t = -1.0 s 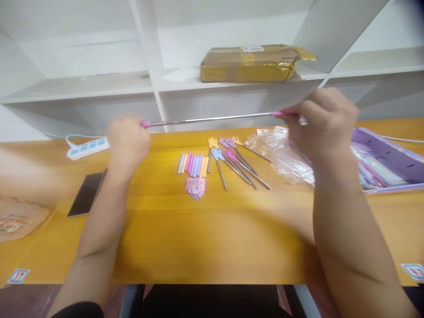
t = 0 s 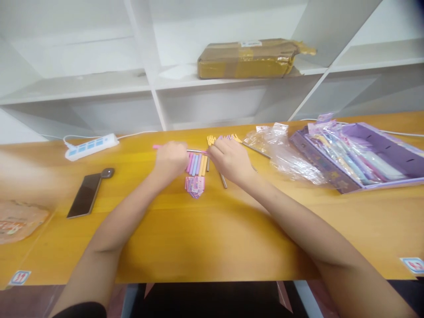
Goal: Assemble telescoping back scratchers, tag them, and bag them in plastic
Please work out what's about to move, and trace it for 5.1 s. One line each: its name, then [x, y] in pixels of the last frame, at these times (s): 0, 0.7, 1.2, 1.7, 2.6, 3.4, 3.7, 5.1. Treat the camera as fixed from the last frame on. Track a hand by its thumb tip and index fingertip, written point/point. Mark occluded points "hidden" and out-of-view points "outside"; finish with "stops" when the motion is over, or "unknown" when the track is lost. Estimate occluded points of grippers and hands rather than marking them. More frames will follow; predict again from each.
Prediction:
pink telescoping back scratcher: [192, 150] [195, 146] [195, 144] [227, 116] [233, 109] [230, 112] [201, 138] [204, 184]
clear plastic sleeve bag: [293, 161] [293, 161] [293, 161] [293, 161] [293, 161] [293, 161] hidden [282, 157]
left hand: [181, 153]/[182, 156] [182, 149]/[184, 151] [180, 146]/[180, 149] [130, 132]/[131, 138] [126, 131]/[125, 135] [133, 130]/[134, 135] unknown
right hand: [206, 151]/[213, 156] [214, 145]/[218, 148] [219, 141]/[222, 146] [317, 95]/[326, 97] [341, 90]/[352, 87] [328, 91]/[336, 91] [247, 125]/[247, 128] [285, 160]/[301, 160]

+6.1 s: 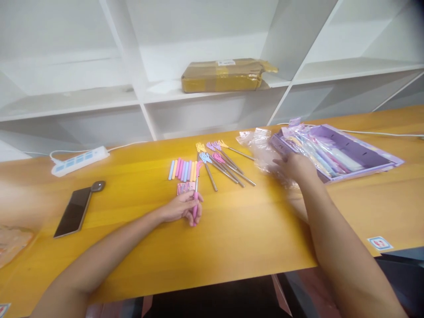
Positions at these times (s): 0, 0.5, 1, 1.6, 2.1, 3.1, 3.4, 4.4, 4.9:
pink telescoping back scratcher: [197, 190] [198, 196] [198, 191] [229, 176] [218, 197] [223, 188] [223, 188] [217, 193] [212, 196]
clear plastic sleeve bag: [272, 161] [217, 185] [196, 205] [151, 179] [163, 178] [164, 177] [165, 178] [165, 177] [161, 169]
left hand: [201, 200]/[200, 202] [204, 216]/[205, 206] [206, 216]/[204, 222] [176, 180]/[180, 185] [194, 195]/[193, 188] [186, 183]/[185, 182] [187, 183]/[186, 182] [194, 191]/[194, 186] [196, 195]/[197, 189]
right hand: [273, 156]/[285, 163] [223, 182]/[220, 184] [199, 197]/[200, 201] [232, 177]/[232, 189] [218, 199]/[225, 204] [224, 191]/[230, 199] [223, 190]/[232, 199] [217, 196]/[225, 204] [212, 198]/[208, 190]

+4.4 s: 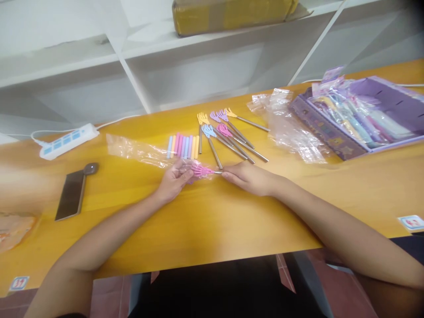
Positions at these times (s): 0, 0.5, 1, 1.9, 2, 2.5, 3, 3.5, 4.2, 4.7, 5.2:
pink telescoping back scratcher: [221, 172] [214, 175] [206, 167] [185, 162] [185, 162] [175, 175] [180, 165] [184, 164] [191, 166] [192, 167] [196, 169]
clear plastic sleeve bag: [158, 156] [152, 148] [156, 154] [155, 155] [156, 155] [165, 170] [176, 161] [182, 163] [184, 158] [185, 158] [192, 160]
left hand: [194, 171]/[194, 165] [196, 175]/[198, 168] [177, 159]/[181, 159] [180, 159]/[184, 159] [181, 159]/[184, 159] [206, 192]/[210, 189] [199, 178]/[200, 185] [200, 179]/[203, 181] [209, 198]/[209, 195] [209, 193]/[209, 195] [213, 205]/[215, 197]
right hand: [221, 175]/[230, 183] [215, 178]/[211, 169] [217, 172]/[218, 174] [219, 176]/[223, 186] [219, 176]/[223, 186] [213, 195]/[213, 194] [213, 201]/[207, 182] [213, 196]/[212, 195] [209, 195]/[210, 192] [209, 188]/[216, 186] [207, 199]/[211, 204]

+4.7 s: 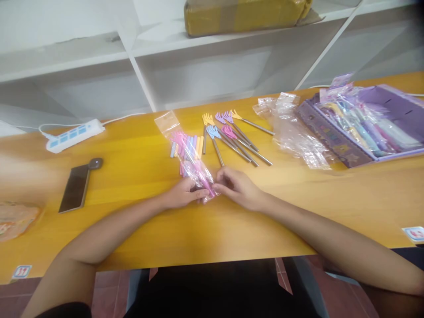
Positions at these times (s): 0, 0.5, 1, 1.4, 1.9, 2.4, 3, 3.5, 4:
pink telescoping back scratcher: [195, 166] [200, 168] [202, 172] [202, 173] [200, 191] [203, 216] [200, 233] [198, 241] [200, 240]
clear plastic sleeve bag: [189, 157] [196, 159] [198, 161] [198, 162] [199, 186] [203, 217] [202, 229] stops
small pink paper tag: [191, 169] [191, 169] [191, 169] [191, 169] hidden hidden [204, 178] [207, 178] [213, 178]
left hand: [212, 193]/[211, 195] [215, 204]/[217, 197] [215, 207]/[221, 197] [213, 204]/[219, 194] [191, 164]/[188, 159] [203, 179]/[201, 163] [206, 189]/[199, 170] [199, 175]/[204, 172] [195, 173]/[195, 169]
right hand: [212, 187]/[218, 186] [210, 198]/[213, 204] [212, 205]/[211, 210] [216, 197]/[214, 207] [213, 218]/[221, 218] [208, 184]/[198, 172] [207, 182]/[204, 168] [208, 183]/[205, 167] [211, 180]/[214, 175]

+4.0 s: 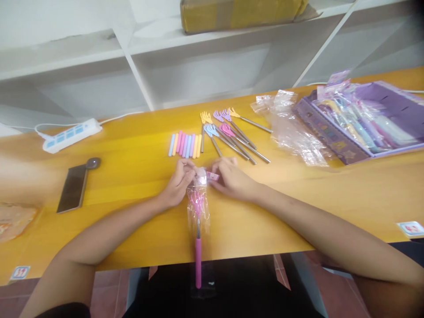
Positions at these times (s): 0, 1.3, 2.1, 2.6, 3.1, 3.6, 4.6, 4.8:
small pink paper tag: [211, 177] [218, 165] [212, 168] [210, 174] [208, 179] [208, 182] stops
left hand: [193, 172]/[193, 168] [204, 190]/[211, 169] [197, 186]/[208, 167] [197, 187]/[209, 167] [197, 189]/[208, 165] [200, 189]/[209, 164] [209, 189]/[209, 188] [208, 190]/[206, 189]
right hand: [209, 179]/[212, 173] [223, 169]/[225, 166] [219, 171]/[214, 165] [218, 174]/[210, 171] [219, 178]/[210, 174] [215, 174]/[215, 168] [206, 186]/[216, 179] [205, 192]/[203, 176]

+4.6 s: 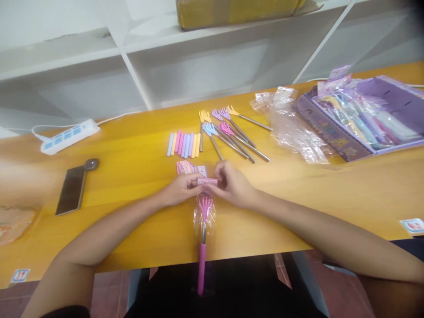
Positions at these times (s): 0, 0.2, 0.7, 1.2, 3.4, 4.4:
pink telescoping back scratcher: [203, 244] [203, 244] [204, 245] [200, 243] [361, 114] [379, 112]
clear plastic sleeve bag: [205, 234] [205, 234] [205, 234] [201, 233] [356, 109] [374, 107]
small pink paper tag: [207, 182] [208, 183] [209, 183] [203, 183] [334, 80] [350, 70]
left hand: [208, 189]/[209, 188] [208, 190]/[205, 189] [208, 190]/[210, 187] [207, 192]/[205, 184] [203, 188]/[204, 188] [170, 158]/[176, 157]
right hand: [206, 186]/[215, 178] [205, 191]/[202, 176] [212, 188]/[202, 176] [214, 192]/[201, 173] [393, 94]/[377, 104] [214, 149]/[225, 151]

